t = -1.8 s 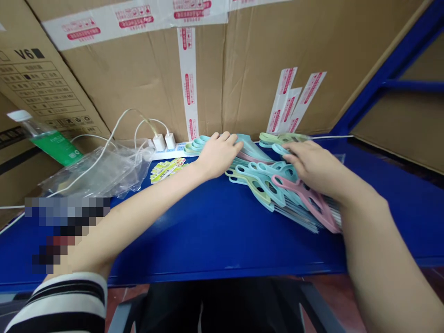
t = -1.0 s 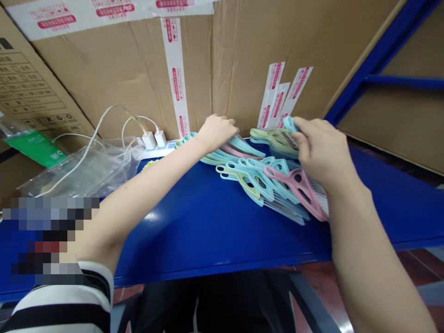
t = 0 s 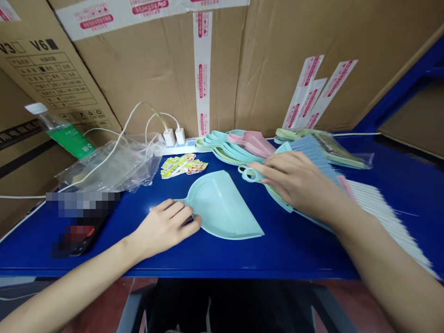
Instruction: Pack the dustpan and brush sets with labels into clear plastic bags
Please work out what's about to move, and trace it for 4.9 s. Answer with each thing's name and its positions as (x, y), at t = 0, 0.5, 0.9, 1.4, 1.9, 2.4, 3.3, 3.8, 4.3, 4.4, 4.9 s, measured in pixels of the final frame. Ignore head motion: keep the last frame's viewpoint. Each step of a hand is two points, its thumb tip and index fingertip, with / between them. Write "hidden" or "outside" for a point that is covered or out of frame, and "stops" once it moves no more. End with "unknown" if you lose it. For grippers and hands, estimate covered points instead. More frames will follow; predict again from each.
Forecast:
light blue dustpan: (221, 205) (226, 217) (224, 228) (229, 236) (227, 234) (231, 228) (226, 229) (226, 230) (226, 230) (226, 231) (222, 225)
light blue hand brush: (302, 165) (263, 168) (236, 191) (229, 206) (228, 208) (226, 220) (224, 208) (223, 210) (223, 211) (224, 211) (220, 220)
left hand: (189, 214)/(195, 221) (194, 219)/(197, 226) (171, 201)/(174, 209) (179, 194)/(181, 206) (181, 194)/(183, 208) (184, 199)/(182, 210) (189, 205)/(194, 207) (189, 205)/(198, 203) (189, 207)/(196, 207) (189, 207)/(197, 204) (182, 203)/(191, 199)
right hand: (262, 174)/(249, 171) (230, 194)/(213, 193) (190, 204)/(190, 196) (186, 213)/(185, 209) (186, 212)/(184, 214) (203, 204)/(195, 203) (197, 224)/(189, 194) (195, 225)/(193, 192) (194, 225)/(194, 193) (197, 222)/(196, 192) (212, 203)/(207, 183)

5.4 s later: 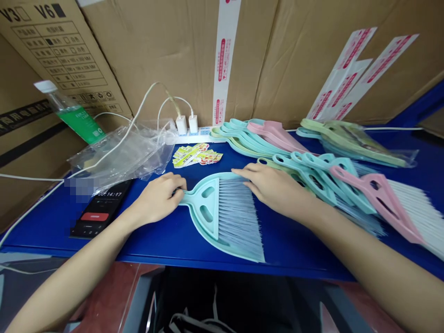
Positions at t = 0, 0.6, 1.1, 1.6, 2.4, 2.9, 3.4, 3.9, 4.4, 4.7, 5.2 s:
colorful paper label: hidden hidden hidden hidden hidden (194, 157) (198, 157) (233, 212) (234, 210) (238, 212) (237, 214)
left hand: (179, 189)/(182, 198) (184, 165)/(187, 160) (180, 166)/(189, 161) (182, 169)/(194, 166) (183, 168)/(194, 164) (195, 170)/(195, 162) (185, 162)/(189, 164) (231, 209)/(237, 214) (229, 206)/(238, 215) (231, 215)/(241, 220) (234, 233)/(239, 224)
right hand: (246, 179)/(229, 174) (248, 176)/(227, 175) (246, 175)/(227, 175) (243, 175)/(227, 174) (242, 176)/(226, 173) (242, 176)/(227, 174) (243, 176)/(227, 173) (241, 172)/(222, 169) (251, 173)/(231, 177) (241, 180)/(236, 183) (235, 183)/(233, 181)

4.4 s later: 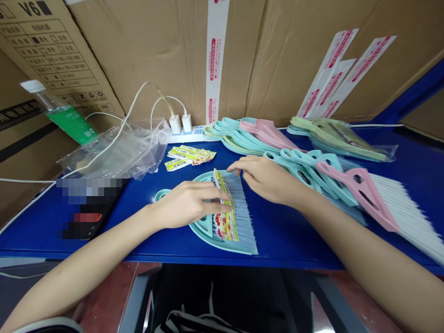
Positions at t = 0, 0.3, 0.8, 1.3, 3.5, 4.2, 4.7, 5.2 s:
light blue dustpan: (212, 220) (212, 220) (212, 220) (212, 220) (212, 220) (215, 206) (220, 200) (216, 190)
light blue hand brush: (212, 216) (212, 216) (212, 216) (212, 216) (212, 216) (211, 203) (216, 197) (212, 187)
colorful paper label: (225, 206) (230, 209) (229, 211) (229, 211) (231, 210) (233, 209) (239, 201) (234, 189)
left hand: (219, 203)/(229, 211) (222, 212)/(232, 216) (226, 229)/(230, 221) (225, 225)/(232, 220) (233, 256)/(237, 232) (202, 243)/(222, 192) (207, 229)/(213, 160) (203, 220)/(208, 157)
right hand: (242, 171)/(223, 175) (233, 178)/(228, 181) (228, 180)/(226, 179) (246, 169)/(240, 168) (299, 158)/(293, 145) (225, 181)/(211, 170) (230, 166)/(222, 163) (226, 178)/(217, 160)

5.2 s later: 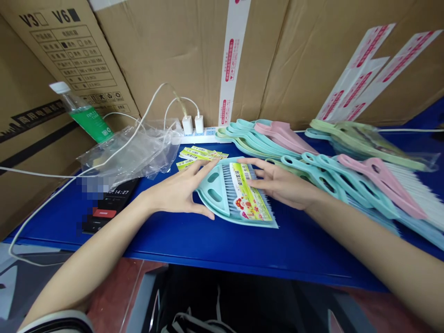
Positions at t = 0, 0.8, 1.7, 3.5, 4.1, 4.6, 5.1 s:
light blue dustpan: (232, 192) (231, 193) (231, 193) (269, 174) (264, 180) (254, 180) (239, 187)
light blue hand brush: (228, 190) (228, 190) (229, 191) (263, 170) (257, 177) (249, 178) (233, 184)
colorful paper label: (248, 192) (250, 194) (251, 195) (289, 170) (282, 178) (275, 179) (255, 186)
clear plastic bag: hidden (140, 156) (128, 165) (190, 194) (191, 204) (189, 194) (198, 199)
left hand: (217, 223)/(223, 158) (177, 166)/(178, 161) (150, 167)/(149, 163) (191, 224)/(199, 230) (203, 198)/(188, 205) (191, 182)/(189, 192) (209, 178)/(202, 190)
right hand: (241, 181)/(230, 161) (243, 183)/(230, 172) (241, 185)/(232, 171) (278, 159)/(269, 145) (268, 169)/(260, 156) (263, 167)/(253, 154) (246, 174)/(238, 160)

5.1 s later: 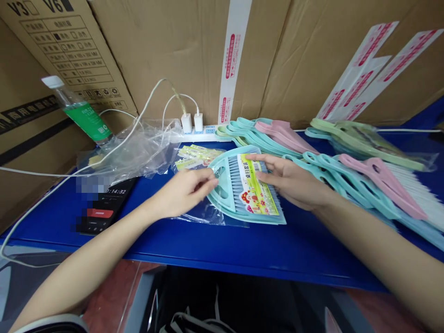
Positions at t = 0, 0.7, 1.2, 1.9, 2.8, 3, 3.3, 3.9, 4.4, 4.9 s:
light blue dustpan: (239, 187) (233, 186) (223, 187) (204, 189) (206, 194) (207, 203) (213, 202) (220, 195) (226, 190) (230, 185)
light blue hand brush: (234, 183) (229, 183) (221, 184) (203, 185) (204, 189) (205, 196) (210, 194) (218, 189) (225, 185) (229, 181)
colorful paper label: (255, 186) (250, 187) (240, 188) (219, 189) (217, 197) (216, 211) (217, 211) (221, 206) (231, 203) (232, 198)
clear plastic bag: (198, 199) (205, 194) (211, 192) (217, 193) (215, 202) (216, 219) (224, 223) (230, 215) (231, 213) (232, 209)
left hand: (209, 177)/(202, 190) (179, 176)/(175, 183) (171, 173)/(169, 178) (154, 167)/(157, 173) (168, 176)/(181, 177) (176, 177)/(190, 180) (186, 171)/(199, 168) (200, 174)/(200, 178) (227, 228)/(220, 214) (218, 220)/(220, 222)
right hand: (247, 173)/(238, 159) (245, 174)/(236, 162) (242, 175)/(236, 163) (244, 181)/(236, 169) (247, 186)/(240, 178) (248, 186)/(243, 180) (258, 200)/(246, 189) (264, 209)/(279, 215) (262, 213)/(270, 220) (266, 213)/(276, 222)

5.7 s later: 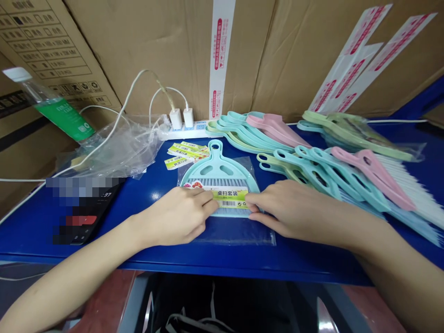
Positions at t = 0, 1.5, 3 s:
left hand: (201, 214)/(204, 218) (181, 217)/(185, 227) (192, 226)/(189, 228)
right hand: (252, 210)/(262, 220) (249, 214)/(262, 203) (279, 217)/(278, 226)

